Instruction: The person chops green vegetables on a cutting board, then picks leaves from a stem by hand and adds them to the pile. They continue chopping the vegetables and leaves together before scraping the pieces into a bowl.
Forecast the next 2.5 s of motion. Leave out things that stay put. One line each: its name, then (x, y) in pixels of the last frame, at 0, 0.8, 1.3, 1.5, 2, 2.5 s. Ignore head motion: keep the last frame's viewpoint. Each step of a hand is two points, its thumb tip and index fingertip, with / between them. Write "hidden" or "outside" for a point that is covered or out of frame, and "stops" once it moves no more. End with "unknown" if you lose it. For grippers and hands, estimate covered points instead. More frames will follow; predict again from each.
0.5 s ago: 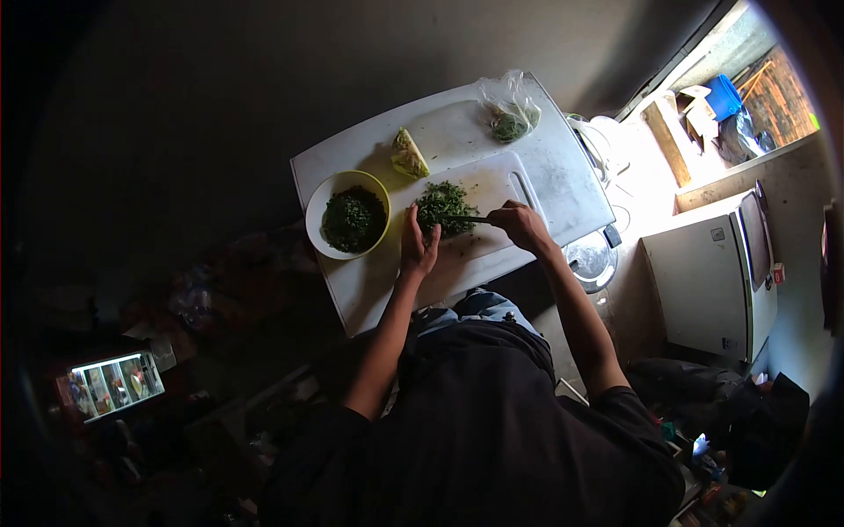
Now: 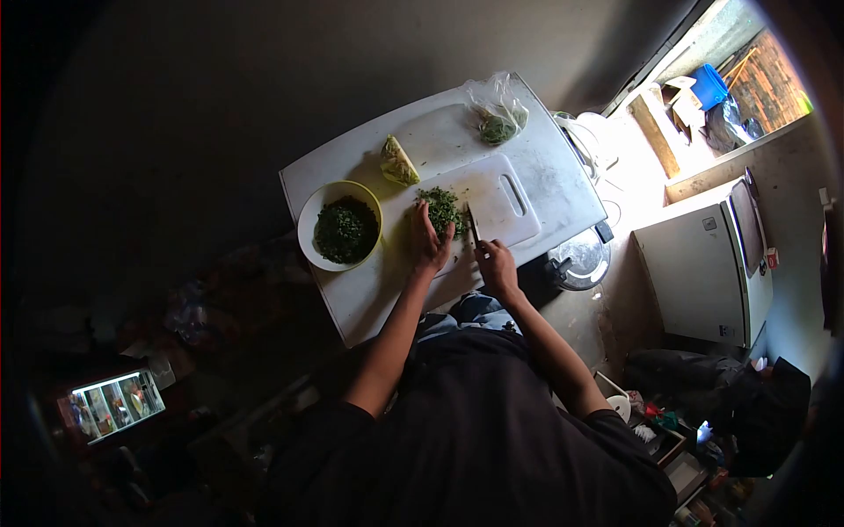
dark-handled kitchen knife: (476, 237) (444, 258) (449, 257) (450, 259) (451, 266) (369, 248)
portion of chopped greens: (444, 217) (437, 217) (439, 214) (439, 215) (437, 221) (344, 208)
left hand: (453, 221)/(425, 198) (450, 219)/(429, 195) (455, 217)/(432, 189) (461, 220)/(433, 189) (462, 228)/(433, 197) (370, 218)/(325, 187)
right hand: (478, 249)/(479, 246) (441, 247)/(442, 242) (446, 245)/(446, 240) (449, 248)/(449, 244) (447, 254)/(452, 252) (371, 244)/(369, 240)

